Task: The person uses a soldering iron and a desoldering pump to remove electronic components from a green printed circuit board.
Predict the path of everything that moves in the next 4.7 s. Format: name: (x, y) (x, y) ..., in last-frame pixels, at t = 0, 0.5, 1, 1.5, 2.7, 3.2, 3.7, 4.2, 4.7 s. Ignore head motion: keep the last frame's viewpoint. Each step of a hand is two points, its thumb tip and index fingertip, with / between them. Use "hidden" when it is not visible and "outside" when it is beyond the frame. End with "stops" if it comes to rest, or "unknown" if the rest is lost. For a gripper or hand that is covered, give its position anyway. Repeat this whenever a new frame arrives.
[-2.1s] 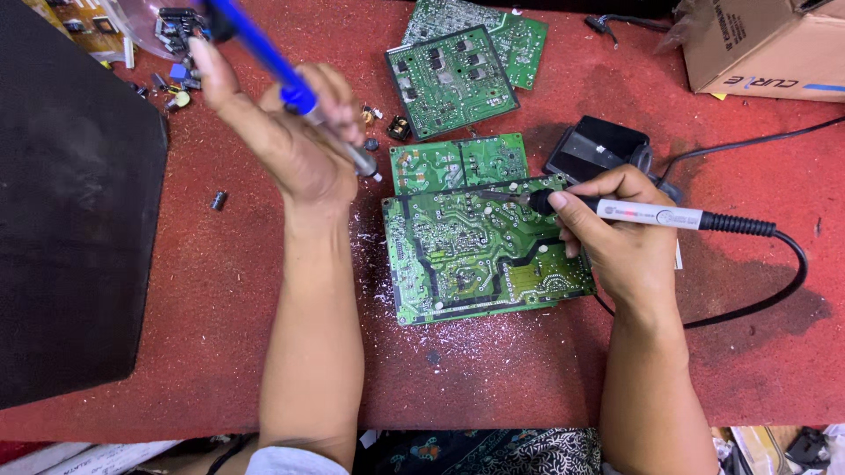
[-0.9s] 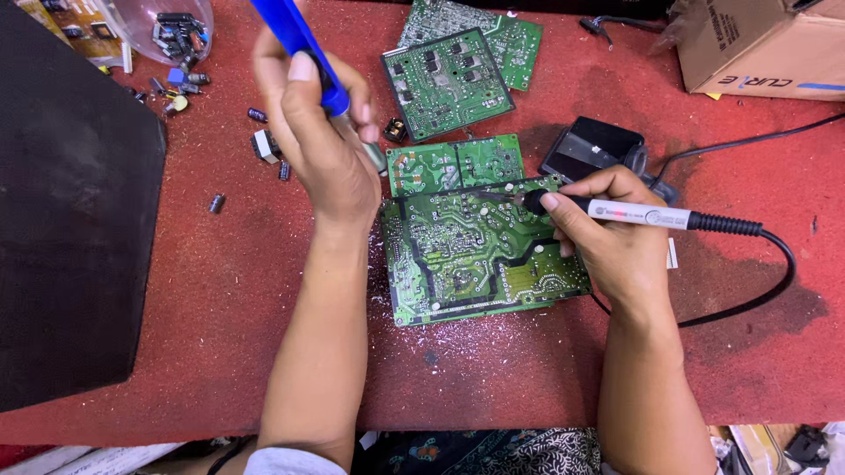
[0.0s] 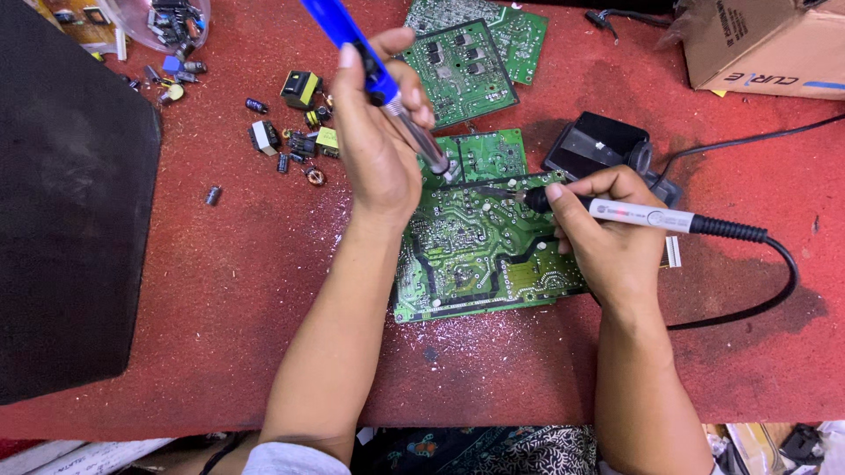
blue and silver desoldering pump: (383, 90) (411, 102) (411, 104) (412, 104) (413, 103) (326, 114) (286, 102) (377, 84) (403, 103)
grey and black soldering iron: (626, 212) (616, 212) (618, 211) (621, 210) (618, 220) stops
left hand: (346, 57)/(410, 41) (383, 67)/(439, 59) (384, 70)/(438, 62) (384, 71)/(438, 63) (385, 72)/(440, 64) (308, 94)/(329, 71) (240, 88)/(286, 64) (361, 68)/(405, 68) (370, 77)/(423, 70)

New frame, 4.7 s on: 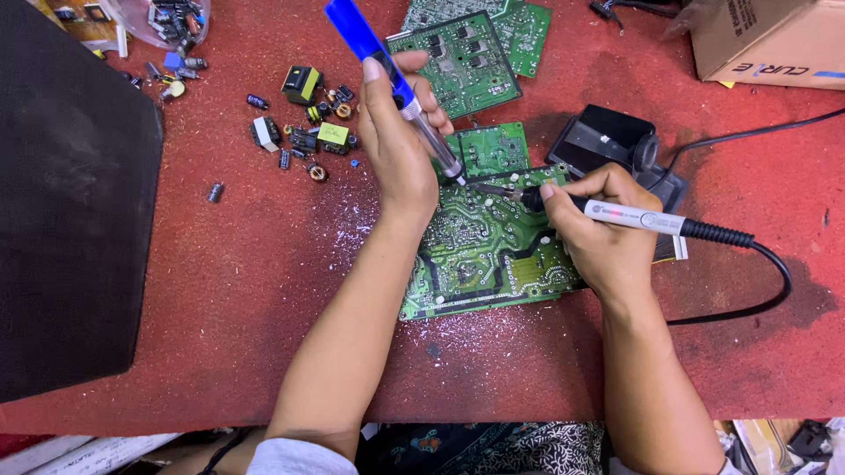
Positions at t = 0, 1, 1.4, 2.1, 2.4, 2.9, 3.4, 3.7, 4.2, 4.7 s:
blue and silver desoldering pump: (403, 98) (509, 97) (366, 76) (294, 85) (350, 82) (403, 95) (403, 99) stops
grey and black soldering iron: (621, 215) (715, 197) (668, 202) (634, 205) (632, 206) (630, 207) (630, 207) (626, 217) (618, 234) (623, 225)
left hand: (369, 72)/(423, 64) (523, 120)/(531, 83) (321, 58)/(397, 64) (250, 42)/(246, 4) (311, 39)/(358, 26) (379, 58)/(422, 43) (381, 68)/(419, 55) stops
right hand: (547, 185)/(564, 200) (647, 147)/(665, 170) (594, 164)/(611, 177) (557, 178)/(579, 191) (557, 180)/(576, 197) (556, 180)/(574, 195) (553, 183)/(571, 197) (561, 183)/(576, 210) (552, 191)/(569, 215) (556, 185)/(571, 210)

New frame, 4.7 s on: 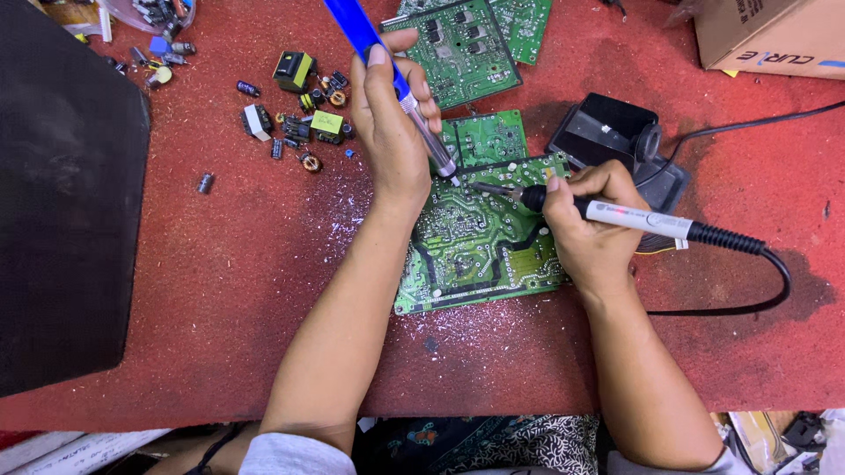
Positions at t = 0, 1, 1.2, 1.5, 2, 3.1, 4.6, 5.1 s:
grey and black soldering iron: (623, 216) (642, 182) (635, 181) (634, 185) (635, 183) (618, 227) (631, 220) (623, 224)
left hand: (377, 53)/(410, 42) (376, 55)/(409, 43) (372, 53)/(405, 43) (371, 54)/(404, 42) (368, 54)/(404, 42) (369, 55)/(402, 41) (359, 52)/(395, 41) (358, 51)/(395, 40)
right hand: (555, 175)/(571, 201) (568, 159)/(589, 174) (564, 158)/(580, 177) (562, 162)/(578, 180) (564, 161)/(579, 179) (540, 194)/(558, 198) (557, 186)/(570, 198) (550, 190)/(566, 202)

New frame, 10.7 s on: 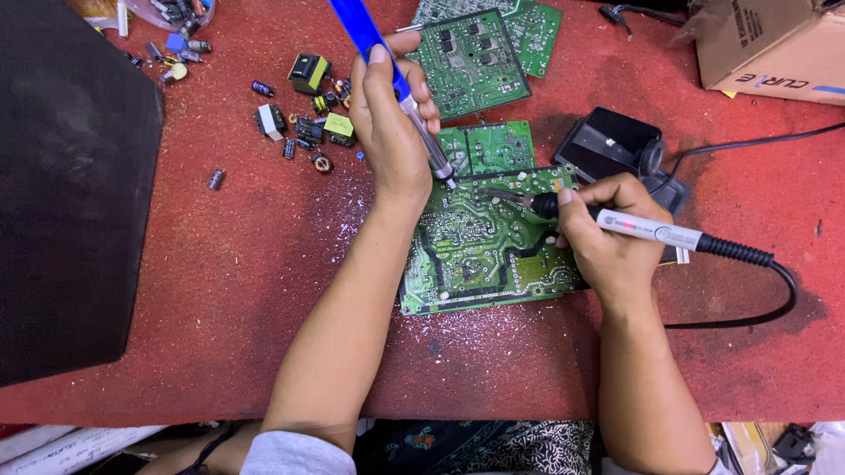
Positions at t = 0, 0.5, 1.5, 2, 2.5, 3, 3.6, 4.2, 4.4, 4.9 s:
blue and silver desoldering pump: (400, 91) (402, 92) (408, 95) (414, 89) (420, 88) stops
grey and black soldering iron: (634, 226) (634, 227) (617, 250) (614, 256) (616, 256) (618, 254) (616, 255) (611, 260) (615, 256) (615, 254)
left hand: (377, 54)/(412, 44) (380, 55)/(415, 46) (389, 62)/(423, 50) (402, 65)/(434, 52) (411, 68)/(441, 53) (412, 67)/(442, 54) (416, 68)/(445, 56) stops
right hand: (566, 189)/(576, 207) (566, 189)/(577, 207) (560, 201)/(572, 225) (560, 207)/(571, 230) (560, 206)/(571, 229) (560, 205)/(573, 229) (556, 207)/(572, 227) (547, 211)/(562, 225) (554, 206)/(566, 222) (556, 204)/(567, 224)

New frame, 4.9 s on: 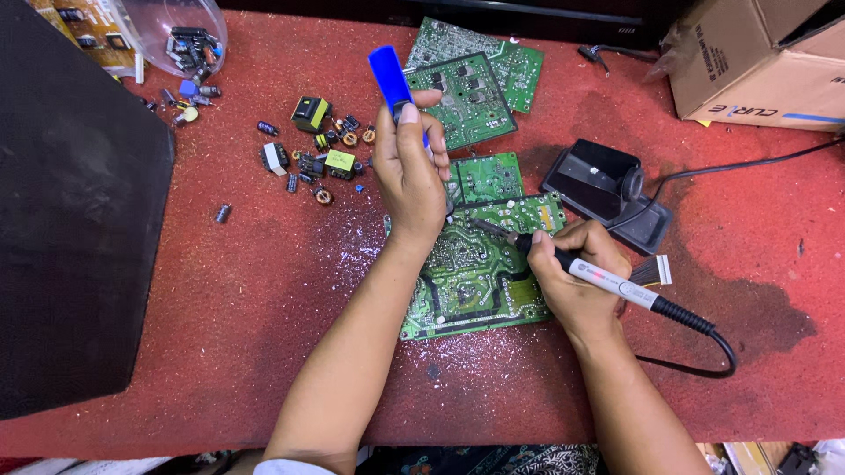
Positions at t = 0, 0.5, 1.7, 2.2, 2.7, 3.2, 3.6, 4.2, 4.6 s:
blue and silver desoldering pump: (413, 129) (413, 130) (414, 129) (410, 127) (416, 133) (419, 134) (438, 130) (429, 105) (299, 137)
grey and black soldering iron: (601, 277) (600, 278) (600, 277) (601, 279) (601, 278) (602, 276) (659, 265) (642, 255) (617, 259)
left hand: (408, 111)/(437, 101) (408, 111)/(437, 102) (408, 112)/(437, 100) (403, 110)/(432, 100) (403, 114)/(432, 97) (403, 114)/(436, 101) (438, 124)/(460, 100) (446, 107)/(450, 66) (222, 89)/(315, 135)
right hand: (543, 231)/(554, 250) (544, 230)/(554, 250) (540, 230)/(558, 256) (539, 231)/(556, 255) (536, 233)/(553, 251) (534, 237)/(553, 248) (594, 214)/(607, 232) (578, 208)/(592, 228) (550, 220)/(565, 232)

